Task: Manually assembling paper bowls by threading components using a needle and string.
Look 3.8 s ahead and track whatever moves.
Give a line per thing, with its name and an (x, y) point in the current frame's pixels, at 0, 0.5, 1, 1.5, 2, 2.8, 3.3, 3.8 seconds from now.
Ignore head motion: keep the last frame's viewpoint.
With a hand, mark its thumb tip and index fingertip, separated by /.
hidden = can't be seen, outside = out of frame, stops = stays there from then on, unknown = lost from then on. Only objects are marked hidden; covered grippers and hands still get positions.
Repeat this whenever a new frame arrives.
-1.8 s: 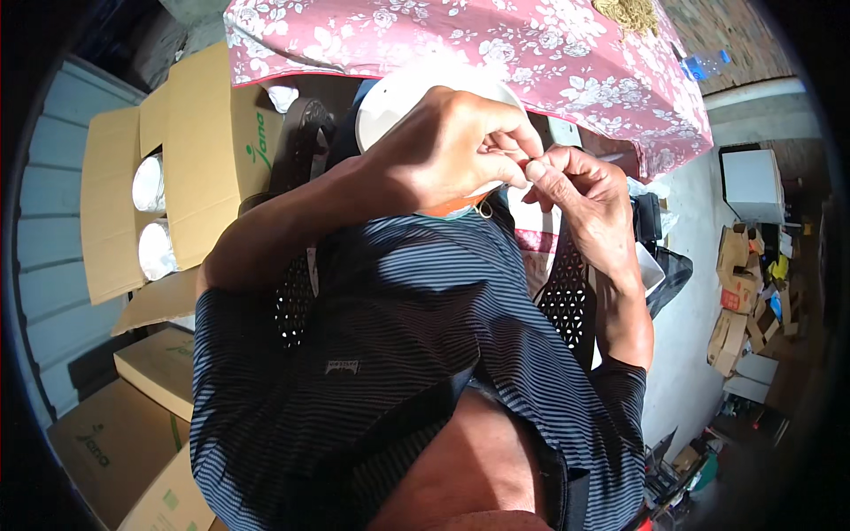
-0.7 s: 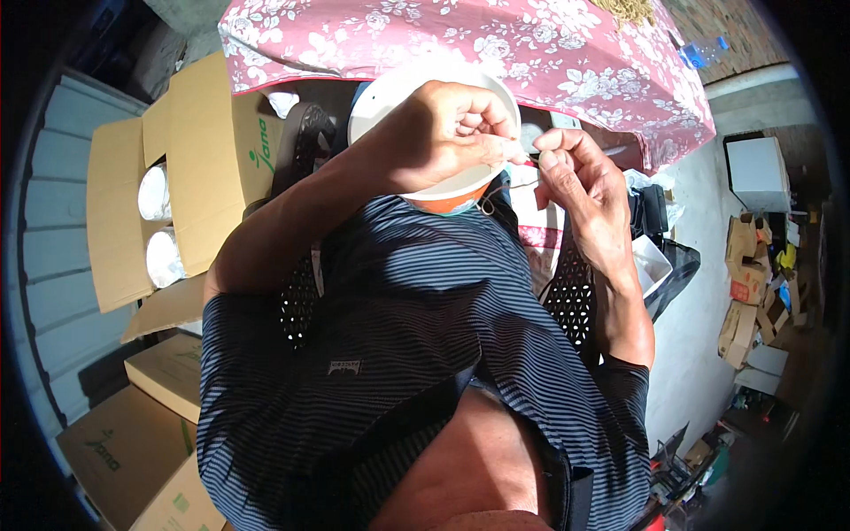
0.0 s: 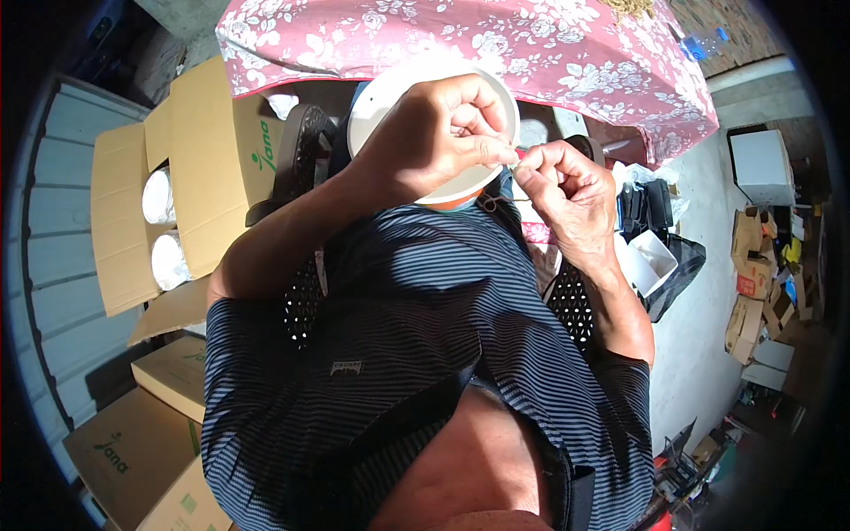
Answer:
orange printed paper bowl: (433, 130) (433, 130) (433, 130) (433, 130) (433, 130) (433, 130) (471, 118) (577, 223)
piece of tan twine: (515, 161) (522, 161) (523, 154) (526, 148) (531, 152) (544, 171) (598, 172) (625, 199)
left hand: (502, 150)/(499, 137) (500, 160)/(506, 155) (510, 154)/(517, 124) (511, 142)/(509, 120) (511, 145)/(508, 122) (507, 170)/(514, 157) (516, 183)/(517, 175) (570, 236)/(567, 149)
right hand: (517, 173)/(514, 174) (525, 168)/(524, 167) (526, 155)/(523, 159) (531, 159)/(533, 143) (533, 157)/(537, 150) (553, 167)/(541, 175) (666, 181)/(639, 185) (654, 118)/(613, 134)

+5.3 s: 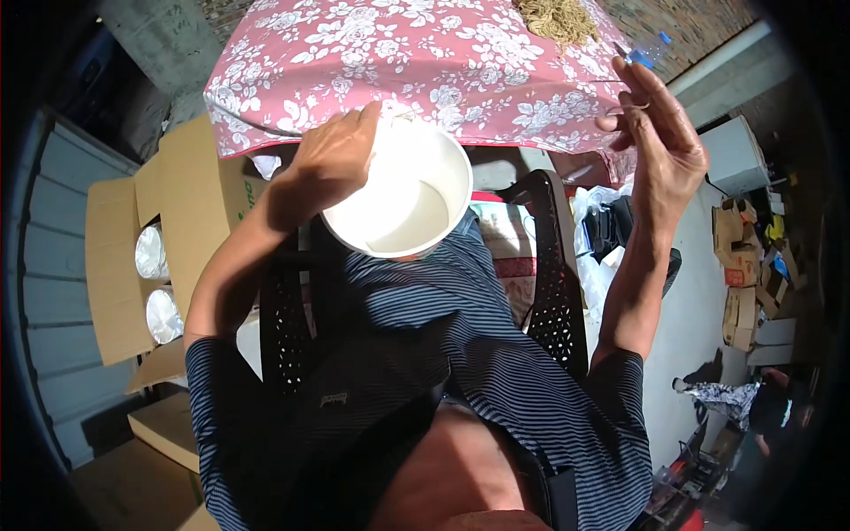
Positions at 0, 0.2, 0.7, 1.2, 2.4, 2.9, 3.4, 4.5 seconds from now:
orange printed paper bowl: (396, 189) (413, 210) (398, 188) (405, 188) stops
piece of tan twine: (571, 84) (614, 79) (659, 92) (454, 173) (446, 199) (449, 201) (445, 155) (438, 186)
left hand: (368, 148)/(375, 111) (396, 184)/(413, 148) (399, 275)/(394, 245) (403, 192)/(405, 156) (429, 204)/(432, 194) (431, 202)/(426, 194) (419, 201)/(417, 169) (425, 207)/(423, 175)
right hand: (637, 106)/(638, 66) (666, 84)/(660, 66) (701, 97)/(685, 79) (464, 166)/(460, 180) (454, 200)/(471, 175) (470, 198)/(463, 188) (509, 131)/(504, 121) (458, 195)/(465, 197)

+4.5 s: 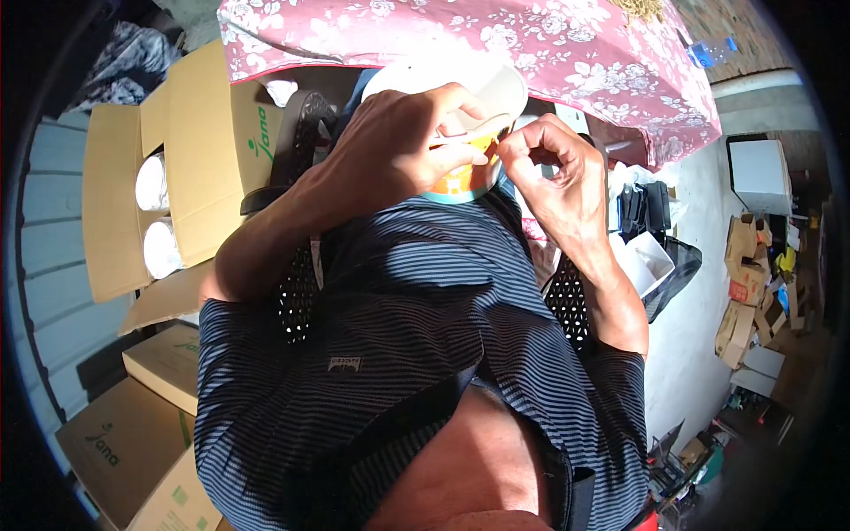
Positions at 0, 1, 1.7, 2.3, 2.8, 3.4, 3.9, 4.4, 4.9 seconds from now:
orange printed paper bowl: (454, 130) (450, 130) (449, 132) (449, 132) (440, 129) (437, 138) (440, 138) (438, 144) (450, 143)
piece of tan twine: (486, 133) (496, 145) (496, 142) (496, 148) (493, 143) (499, 138) (492, 105) (487, 72) (490, 96)
left hand: (467, 154)/(470, 117) (481, 136)/(492, 130) (480, 134)/(486, 130) (489, 147)/(487, 142) (450, 120)/(447, 118) (440, 108)/(442, 113) (441, 104)/(439, 104) (456, 51)/(461, 70) (487, 84)/(485, 81)
right hand: (508, 147)/(514, 151) (503, 152)/(510, 154) (502, 154)/(502, 154) (506, 168)/(508, 164) (524, 155)/(536, 143) (522, 141)/(530, 133) (530, 125)/(529, 94) (478, 108)/(474, 107) (501, 117)/(505, 108)

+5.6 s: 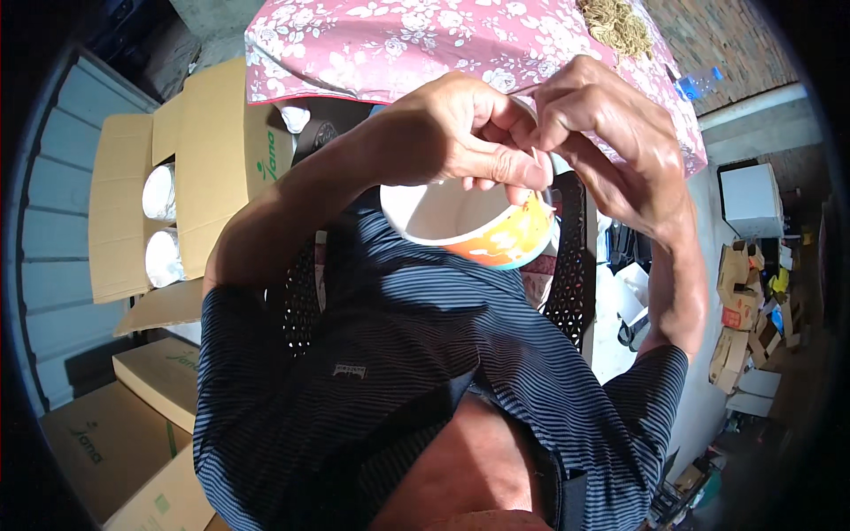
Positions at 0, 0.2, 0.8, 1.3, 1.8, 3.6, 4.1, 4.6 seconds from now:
orange printed paper bowl: (475, 206) (453, 181) (469, 176) (482, 176) (483, 178) (484, 177) (489, 176) (491, 178)
piece of tan twine: (539, 166) (524, 144) (513, 157) (527, 164) (534, 158) (525, 171) (533, 171) (537, 167)
left hand: (537, 174)/(529, 173) (525, 139)/(513, 149) (505, 137)/(510, 130) (515, 174)/(526, 154) (513, 158)/(517, 149) (516, 169)/(517, 175) (517, 167)/(518, 167) (521, 172)/(526, 165)
right hand: (548, 156)/(553, 136) (560, 133)/(548, 119) (524, 175)/(527, 163) (532, 178)/(530, 179) (526, 172)/(526, 157) (530, 185)/(536, 173) (540, 179)/(545, 168) (544, 177)/(551, 171)

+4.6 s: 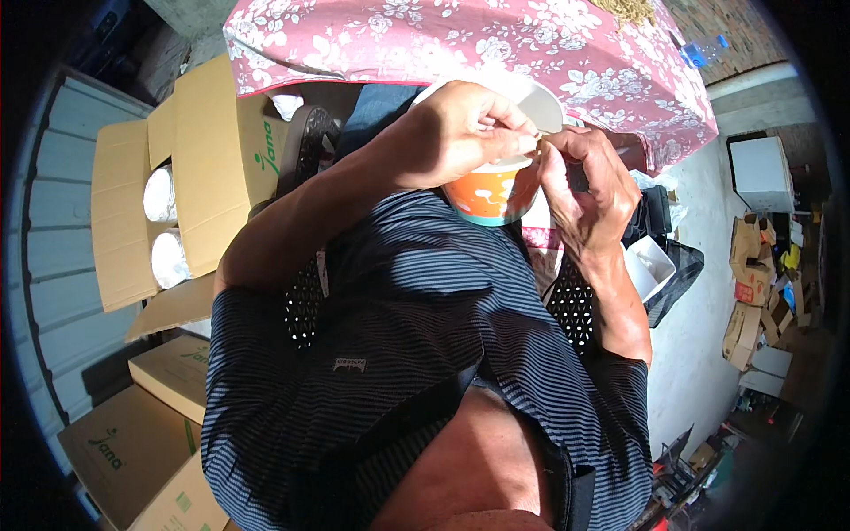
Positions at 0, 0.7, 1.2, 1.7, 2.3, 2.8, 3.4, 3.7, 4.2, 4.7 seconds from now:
orange printed paper bowl: (491, 151) (497, 155) (507, 159) (516, 191) (510, 182) (427, 17) hidden hidden hidden hidden
piece of tan twine: (541, 138) (549, 144) (569, 145) (590, 160) (602, 134) hidden hidden hidden hidden hidden
left hand: (523, 144)/(529, 136) (513, 149)/(514, 149) (514, 155)/(523, 137) (572, 163)/(571, 154) (520, 123)/(522, 112) outside outside outside outside outside
right hand: (548, 149)/(556, 142) (571, 149)/(576, 150) (584, 147)/(583, 154) (597, 170)/(604, 165) (635, 150)/(643, 165) (484, 52)/outside unknown

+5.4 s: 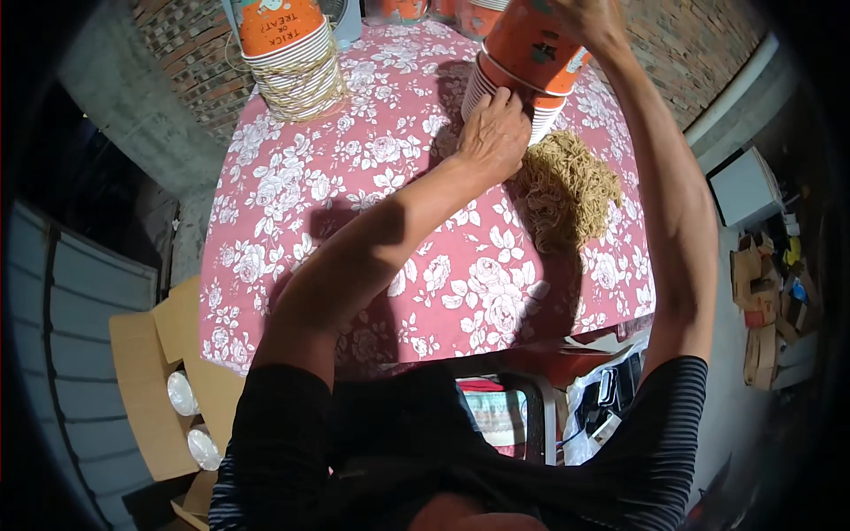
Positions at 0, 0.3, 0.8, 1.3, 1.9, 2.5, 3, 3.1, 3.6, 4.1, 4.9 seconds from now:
orange printed paper bowl: (539, 37) (504, 66) (389, 182) (341, 252) (347, 246) (349, 273) stops
piece of tan twine: hidden hidden hidden (600, 196) (587, 143) (463, 364) (468, 348) (474, 342) (471, 345) (463, 312) (419, 369)
left hand: (515, 140)/(511, 130) (528, 136)/(524, 116) (410, 233)/(404, 188) (361, 314)/(362, 301) (382, 309)/(375, 299) (468, 382)/(465, 340) (430, 385)/(435, 384) (426, 384)/(430, 384) (462, 367)/(465, 350) (416, 359)/(424, 367) (357, 353)/(354, 338)

